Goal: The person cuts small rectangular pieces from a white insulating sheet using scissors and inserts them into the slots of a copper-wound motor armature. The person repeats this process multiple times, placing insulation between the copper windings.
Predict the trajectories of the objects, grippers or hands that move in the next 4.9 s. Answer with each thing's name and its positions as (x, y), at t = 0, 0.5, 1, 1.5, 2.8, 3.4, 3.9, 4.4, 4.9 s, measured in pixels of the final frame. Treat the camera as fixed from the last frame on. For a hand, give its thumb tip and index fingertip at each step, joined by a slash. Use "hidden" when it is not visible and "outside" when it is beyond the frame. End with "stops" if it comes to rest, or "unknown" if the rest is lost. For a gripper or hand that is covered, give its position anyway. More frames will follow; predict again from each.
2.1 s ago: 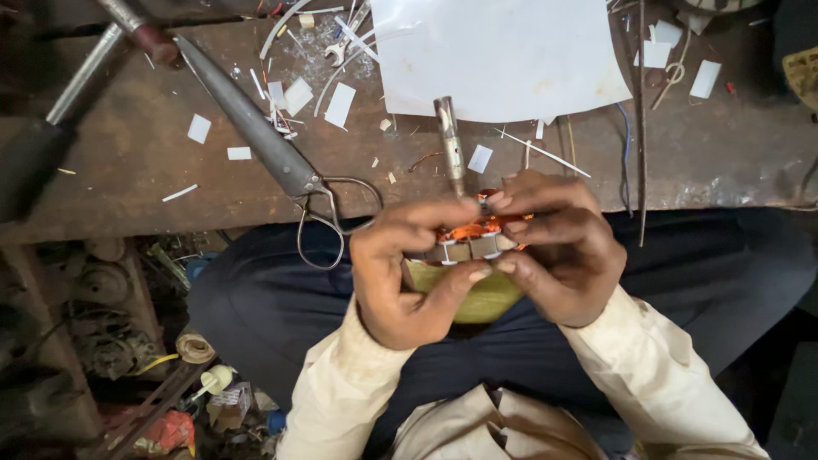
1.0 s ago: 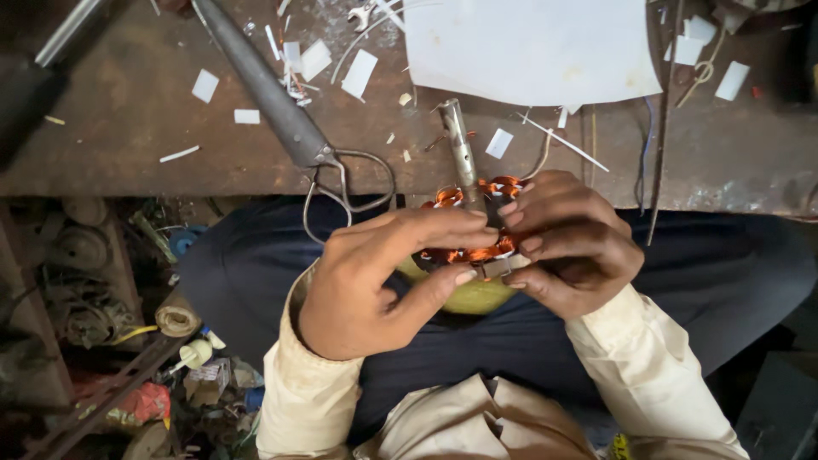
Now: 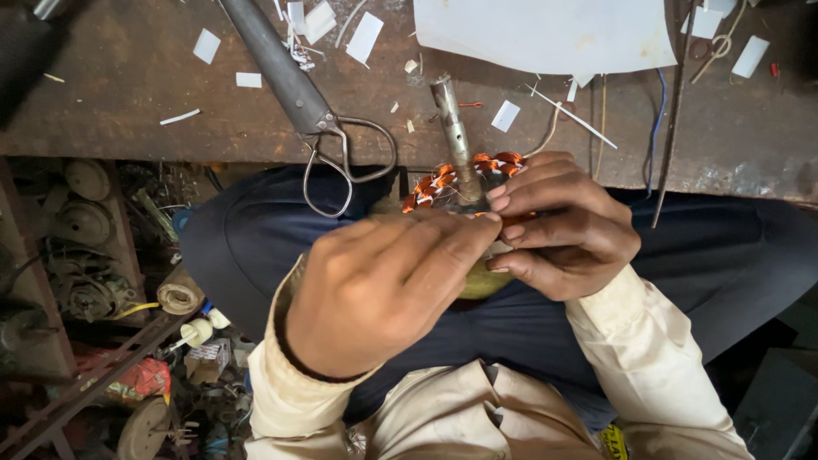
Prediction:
copper-wound motor armature: (470, 204) (491, 194) (474, 176) (471, 158) (477, 152) (458, 114) stops
large metal scissors: (300, 102) (300, 102) (300, 102) (300, 102) (300, 102) (300, 102) (300, 102) (302, 138) (386, 245)
small white insulation piece: (364, 37) (364, 37) (364, 37) (364, 37) (364, 37) (364, 37) (364, 37) (364, 37) (340, 68)
left hand: (465, 257)/(480, 217) (507, 271)/(496, 180) (479, 208)/(483, 145) (476, 183)/(472, 127) (469, 172)/(465, 166) (445, 161)/(374, 87) (158, 80)/(122, 60) (266, 47)/(243, 24) (341, 156)/(326, 88)
right hand: (489, 267)/(512, 238) (506, 244)/(551, 166) (496, 193)/(531, 188) (505, 160)/(524, 168) (507, 159)/(508, 175) (485, 256)/(479, 238) (318, 285)/(303, 230) (343, 194)/(322, 128) (431, 276)/(407, 234)

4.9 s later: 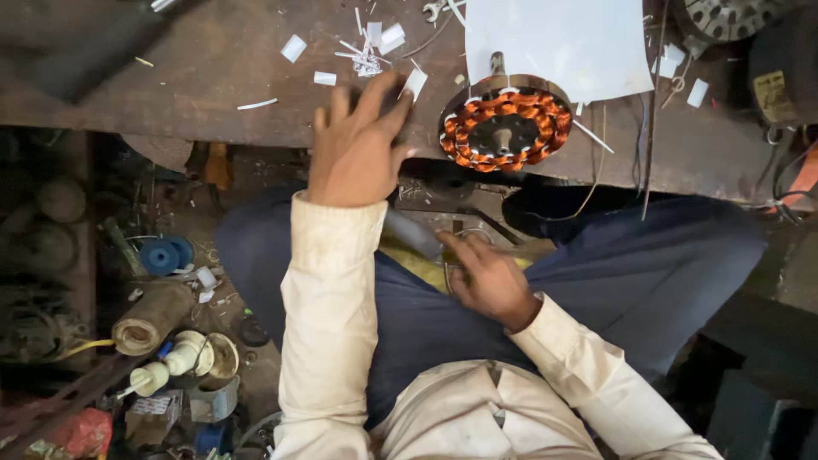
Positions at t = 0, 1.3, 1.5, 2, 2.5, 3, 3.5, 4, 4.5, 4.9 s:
large metal scissors: (424, 241) (437, 178) (439, 177) (441, 181) (399, 156) (352, 93) (411, 98) stops
small white insulation piece: (414, 84) (403, 99) (404, 98) (403, 101) (315, 93) (394, 123) (535, 181) (547, 194) (550, 197) (558, 186)
left hand: (405, 154)/(406, 96) (393, 112)/(386, 96) (393, 109)/(388, 94) (393, 113)/(391, 97) (317, 98)/(296, 71) (388, 131)/(376, 115) (524, 188)/(522, 173) (539, 184)/(539, 179) (543, 192)/(541, 183) (568, 213)/(554, 167)
right hand: (459, 273)/(443, 231) (432, 248)/(428, 195) (435, 242)/(429, 194) (440, 241)/(433, 197) (406, 202)/(430, 157) (403, 184)/(411, 135) (544, 189)/(561, 174) (559, 205)/(571, 180) (557, 206)/(575, 183) (577, 197)/(576, 178)

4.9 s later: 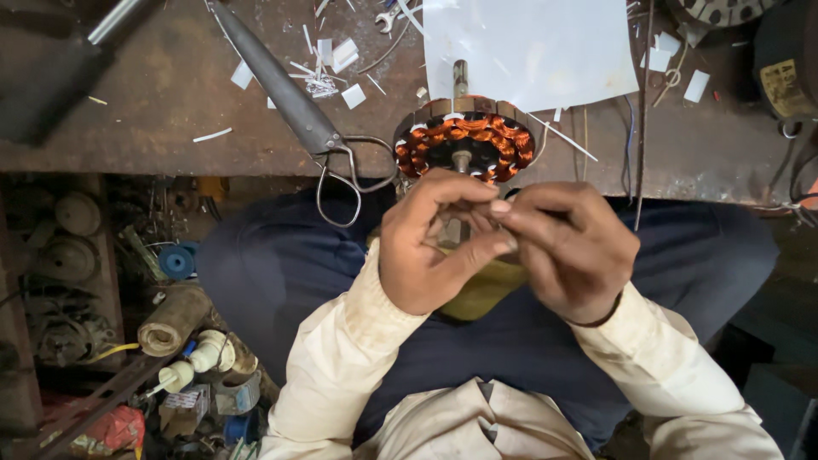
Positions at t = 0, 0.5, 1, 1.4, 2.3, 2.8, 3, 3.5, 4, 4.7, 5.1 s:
copper-wound motor armature: (464, 142) (464, 142) (464, 142) (472, 142) (475, 192) (478, 200) (478, 202) (480, 200) (482, 193) (445, 178) (450, 194)
small white insulation piece: (500, 211) (484, 213) (489, 219) (562, 131) (500, 207) (501, 216) (496, 217) (496, 212) (502, 197) (462, 181) (466, 199)
left hand: (504, 246)/(485, 195) (478, 212)/(481, 202) (478, 215)/(475, 204) (490, 146)/(468, 120) (462, 198)/(474, 200) (467, 214)/(470, 214) (477, 216)/(476, 222) (476, 215)/(475, 225) (477, 214)/(476, 211) (450, 196)/(390, 183) (458, 208)/(395, 202)
right hand: (523, 222)/(514, 205) (500, 225)/(504, 214) (502, 229)/(511, 212) (571, 134)/(585, 128) (507, 204)/(511, 216) (506, 217)/(511, 221) (506, 220)/(509, 221) (507, 219)/(503, 218) (513, 211)/(505, 207) (474, 197)/(487, 174) (480, 203)/(501, 203)

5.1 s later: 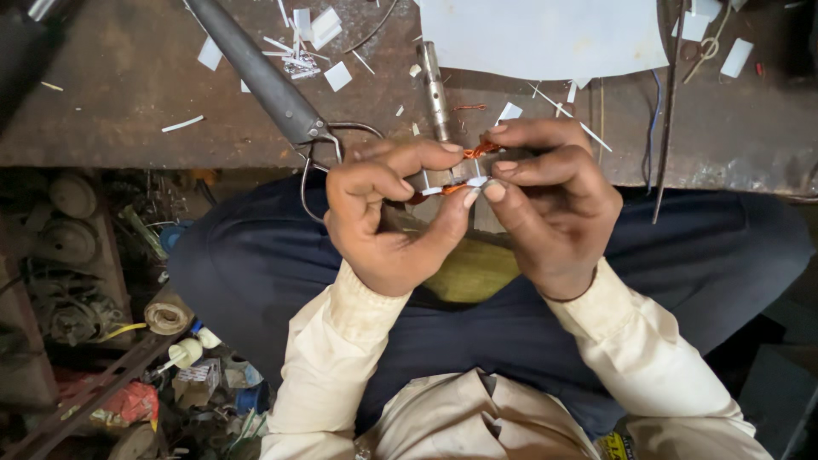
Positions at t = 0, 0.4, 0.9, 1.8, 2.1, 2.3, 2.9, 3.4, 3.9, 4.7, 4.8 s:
copper-wound motor armature: (458, 175) (458, 198) (465, 222) (464, 215) (464, 216) (463, 216) (463, 215) (458, 211) (452, 192) (474, 139) (482, 131)
left hand: (467, 192)/(397, 187) (479, 211)/(413, 187) (485, 281)/(483, 232) (485, 273)/(482, 220) (484, 272)/(483, 219) (486, 271)/(482, 220) (477, 263)/(484, 221) (482, 260)/(481, 199) (455, 229)/(451, 158) (398, 135)/(403, 78) (395, 131)/(414, 69)
right hand: (491, 185)/(515, 185) (491, 207)/(518, 197) (487, 265)/(522, 241) (481, 249)/(496, 233) (483, 248)/(495, 235) (485, 247)/(504, 239) (494, 245)/(516, 247) (493, 250)/(519, 235) (483, 207)/(512, 161) (527, 227)/(535, 105) (530, 219)/(543, 99)

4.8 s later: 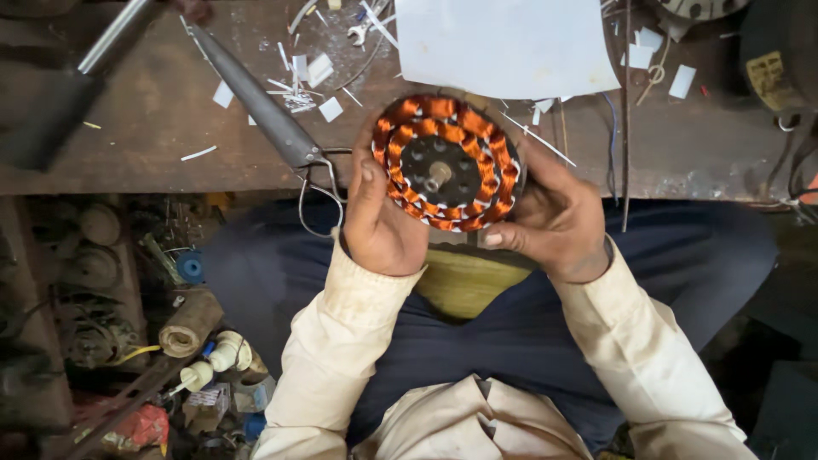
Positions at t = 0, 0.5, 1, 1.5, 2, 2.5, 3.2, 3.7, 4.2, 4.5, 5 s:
copper-wound motor armature: (445, 161) (440, 147) (446, 127) (465, 151) (487, 164) (488, 172) (485, 159) (486, 164) (476, 115) (473, 112) (477, 104)
large metal scissors: (290, 139) (290, 139) (290, 139) (290, 139) (290, 139) (290, 139) (290, 139) (290, 139) (290, 139) (290, 139) (257, 127)
large white insulating sheet: (504, 45) (504, 45) (504, 45) (504, 45) (504, 45) (504, 45) (504, 45) (504, 45) (504, 45) (504, 45) (511, 15)
left hand: (365, 164)/(387, 110) (419, 169)/(383, 97) (384, 150)/(385, 95) (437, 181)/(431, 134) (467, 191)/(464, 144) (476, 197)/(469, 160) (474, 181)/(459, 174) (464, 177)/(470, 172) (456, 124)/(449, 105) (437, 120)/(422, 88) (415, 47)/(440, 37)
right hand: (489, 238)/(501, 132) (487, 212)/(509, 125) (485, 156)/(514, 92) (536, 157)/(547, 134) (499, 186)/(512, 183) (511, 184)/(511, 192) (496, 178)/(504, 184) (497, 172)/(513, 179) (501, 123)/(497, 108) (508, 147)/(498, 119) (343, 202)/(344, 166)

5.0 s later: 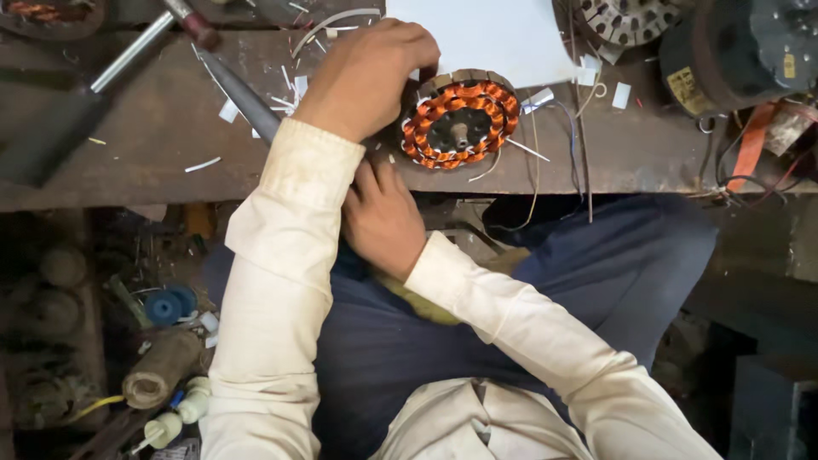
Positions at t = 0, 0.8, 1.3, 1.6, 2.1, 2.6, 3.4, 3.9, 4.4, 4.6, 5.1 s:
large metal scissors: (271, 128) (373, 270) (352, 258) (346, 244) (348, 237) (322, 207) (301, 173) (265, 146) (227, 142) (230, 133) (229, 131)
large white insulating sheet: (483, 36) (334, 49) (322, 85) (327, 93) (328, 97) (326, 92) (323, 72) (328, 74) (324, 70) (320, 69) (316, 71)
left hand: (405, 64)/(426, 55) (269, 89)/(254, 58) (301, 160)/(270, 123) (301, 164)/(267, 124) (298, 166)/(264, 126) (298, 165)/(249, 114) (286, 152)/(243, 102) (251, 106)/(194, 70) (245, 107)/(189, 67) (244, 108)/(185, 67) (238, 113)/(182, 70)
right hand: (340, 205)/(340, 172) (400, 299)/(383, 265) (394, 296)/(373, 247) (383, 281)/(368, 229) (385, 276)/(370, 225) (369, 246)/(353, 200) (342, 218)/(329, 174) (320, 206)/(309, 154) (276, 183)/(264, 137) (273, 180)/(269, 133) (263, 171)/(257, 131)

